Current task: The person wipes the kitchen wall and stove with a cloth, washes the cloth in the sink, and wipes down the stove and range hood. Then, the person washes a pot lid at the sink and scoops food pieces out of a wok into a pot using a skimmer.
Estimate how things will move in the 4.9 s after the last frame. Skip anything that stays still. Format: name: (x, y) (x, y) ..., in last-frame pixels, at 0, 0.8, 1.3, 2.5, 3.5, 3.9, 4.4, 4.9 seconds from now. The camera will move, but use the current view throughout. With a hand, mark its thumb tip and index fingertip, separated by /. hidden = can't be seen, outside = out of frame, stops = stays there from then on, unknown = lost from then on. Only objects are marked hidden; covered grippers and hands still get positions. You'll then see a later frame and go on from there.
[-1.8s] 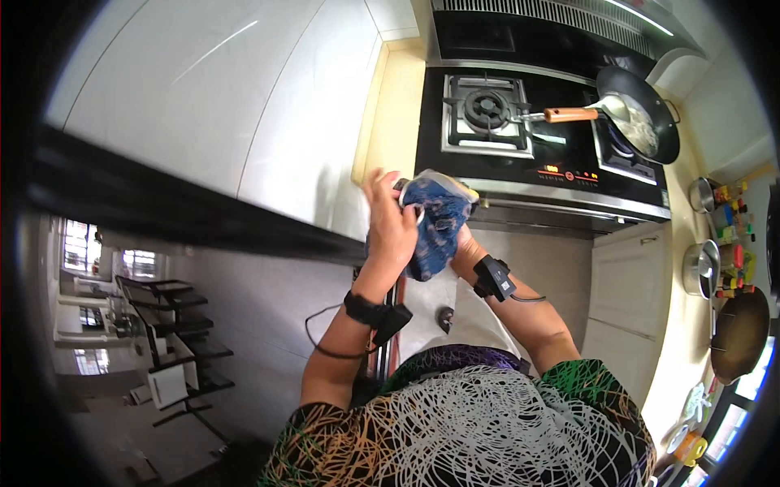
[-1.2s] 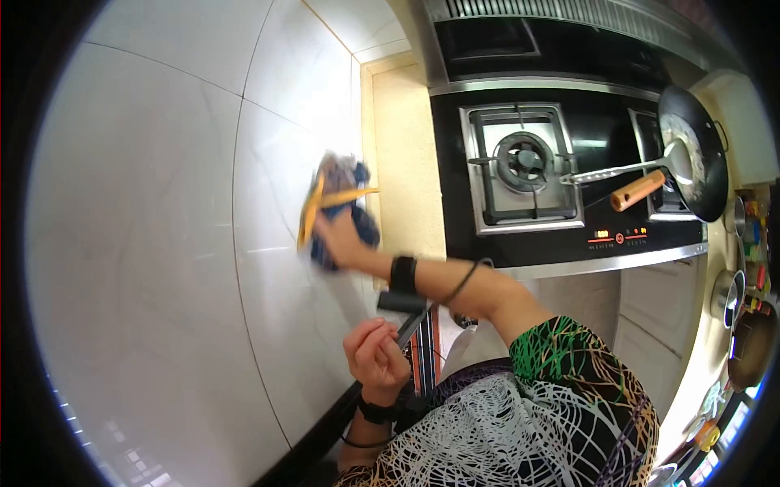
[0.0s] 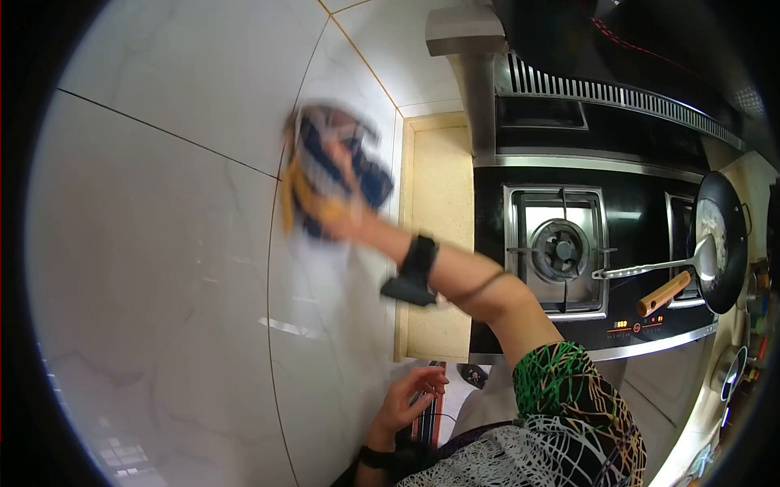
dark blue patterned cloth with yellow trim: (334, 168) (370, 79) (395, 203) (389, 108) (420, 112) (419, 72) (396, 72) outside
left hand: (433, 395)/(440, 371) (443, 392)/(448, 369) (451, 399)/(455, 380) (436, 382)/(436, 366) (433, 378)/(433, 363) stops
right hand: (303, 192)/(304, 166) (350, 85)/(359, 67) (368, 188)/(374, 197) (373, 109)/(374, 104) (427, 85)/(431, 89) (417, 56)/(426, 58) (381, 58)/(392, 56) outside

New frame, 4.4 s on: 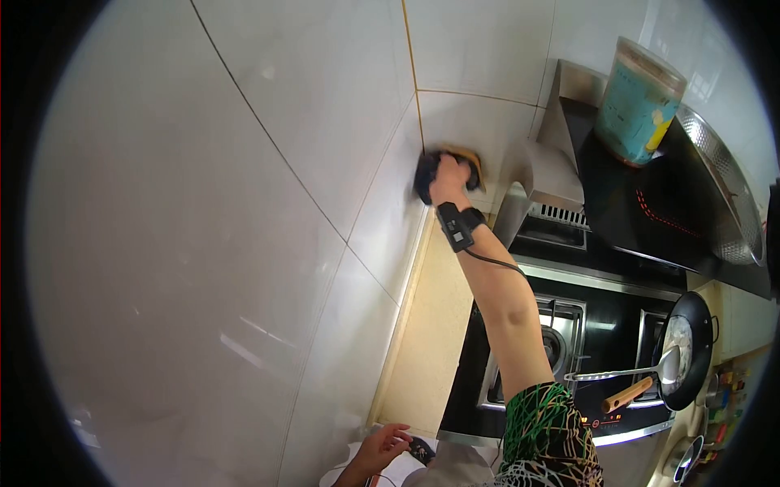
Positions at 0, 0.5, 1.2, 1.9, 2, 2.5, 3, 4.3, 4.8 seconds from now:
dark blue patterned cloth with yellow trim: (446, 170) (500, 94) (474, 227) (508, 164) (515, 117) (491, 179) (488, 162) (539, 239) (585, 211)
left hand: (406, 446)/(408, 431) (406, 447)/(408, 435) (409, 448)/(411, 437) (418, 460)/(421, 453) (419, 464)/(422, 456) (407, 459)/(410, 451) (397, 451)/(399, 444) (528, 365)/(474, 250) (580, 250)/(582, 173)
right hand: (439, 153)/(446, 154) (461, 102)/(493, 81) (475, 254)/(474, 240) (473, 201)/(479, 183) (476, 166)/(481, 143) (501, 162)/(519, 176) (489, 149)/(503, 142) (520, 213)/(524, 181) (565, 394)/(559, 398)

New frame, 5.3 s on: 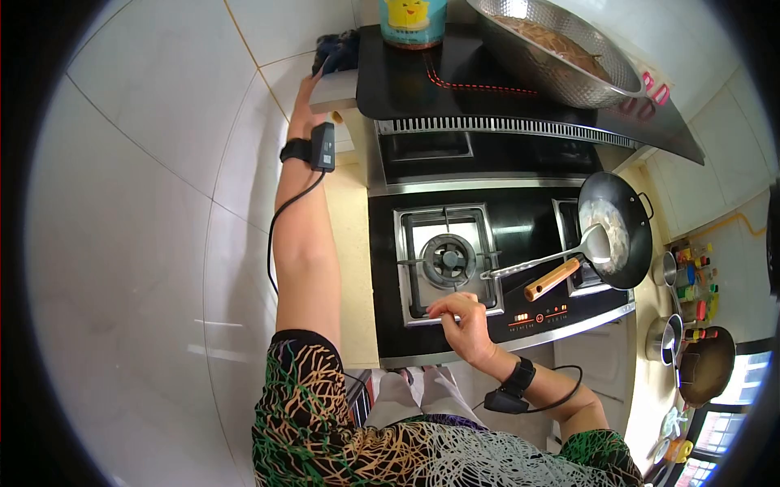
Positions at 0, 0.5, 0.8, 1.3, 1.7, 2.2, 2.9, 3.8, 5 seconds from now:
dark blue patterned cloth with yellow trim: (336, 54) (374, 141) (348, 141) (352, 189) (343, 168) (328, 170) (333, 222) (321, 237) (362, 219)
left hand: (327, 74)/(336, 70) (370, 126)/(368, 114) (366, 120)/(363, 118) (368, 189)/(356, 186) (358, 166)/(353, 154) (338, 160)/(329, 163) (346, 233)/(345, 233) (371, 352)/(350, 327) (386, 376)/(369, 349)
right hand: (450, 313)/(439, 317) (452, 330)/(443, 329) (463, 331)/(452, 331) (462, 332)/(451, 333) (448, 338)/(437, 339) (424, 335)/(413, 337) (409, 345)/(399, 349) (315, 226)/(321, 223) (365, 207)/(375, 191)

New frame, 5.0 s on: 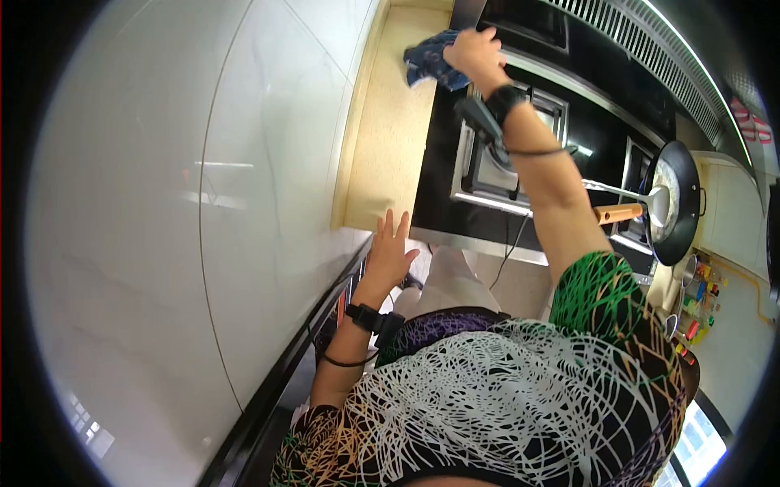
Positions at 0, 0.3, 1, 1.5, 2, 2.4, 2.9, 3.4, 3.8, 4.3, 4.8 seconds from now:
dark blue patterned cloth with yellow trim: (436, 61) (446, 63) (410, 151) (360, 191) outside (276, 51) outside (428, 82) (426, 161) (493, 337) (507, 381)
left hand: (414, 253)/(404, 215) (420, 265)/(413, 240) (427, 284)/(419, 276) (403, 288)/(397, 273) (410, 277)/(408, 264) (426, 264)/(424, 249) (426, 230)/(425, 212) (445, 230)/(445, 211) (444, 291)/(436, 279) (481, 321)/(485, 311) (532, 363)/(521, 360)
right hand: (445, 48)/(461, 35) (426, 83)/(427, 62) (381, 182)/(388, 164) (347, 179)/(354, 172) (295, 44)/outside (281, 109)/(260, 44) outside (423, 101)/(417, 87) (425, 183)/(416, 169) (507, 330)/(499, 326) (520, 385)/(522, 380)

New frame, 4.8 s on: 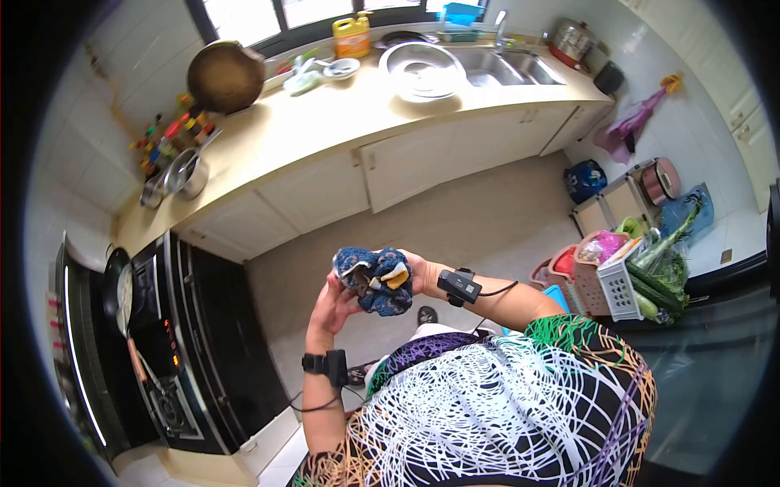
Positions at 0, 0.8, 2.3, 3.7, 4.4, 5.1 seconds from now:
dark blue patterned cloth with yellow trim: (375, 279) (436, 75) (537, 62) (443, 51) (437, 13) (416, 14)
green and white sink caddy with blue towel: (459, 32) (459, 32) (459, 32) (459, 32) (414, 12) outside
left hand: (330, 276)/(347, 263) (421, 72)/(426, 82) (501, 45)/(498, 51) (443, 20)/(440, 24) (410, 8)/(410, 2) outside
right hand: (373, 252)/(361, 264) (454, 59)/(440, 60) (531, 64)/(537, 58) (442, 55)/(434, 49) (436, 11)/(440, 14) (402, 14)/(404, 12)

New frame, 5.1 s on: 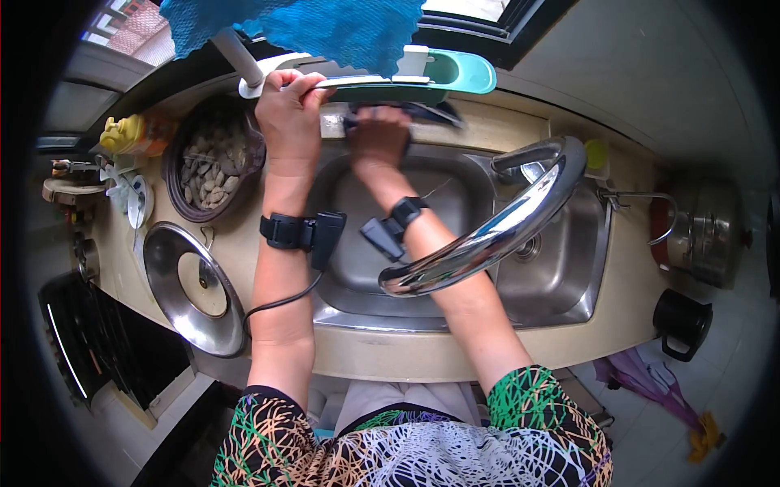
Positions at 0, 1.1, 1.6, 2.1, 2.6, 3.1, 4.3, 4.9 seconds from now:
dark blue patterned cloth with yellow trim: (400, 118) (397, 261) (411, 247) (404, 254) (419, 249) (397, 254) (406, 250) (417, 240)
green and white sink caddy with blue towel: (372, 73) (335, 157) (370, 242) stops
left hand: (320, 88)/(319, 78) (347, 138)/(343, 129) (351, 164)/(352, 142) (358, 232)/(350, 219) (440, 247)/(436, 239) (377, 234)/(368, 229) (368, 232)/(359, 225) (443, 252)/(438, 249)
right hand: (356, 125)/(366, 114) (410, 248)/(393, 245) (425, 237)/(428, 229) (438, 249)/(453, 229) (430, 224)/(411, 237) (425, 249)/(423, 240) (436, 251)/(448, 239) (443, 230)/(425, 236)

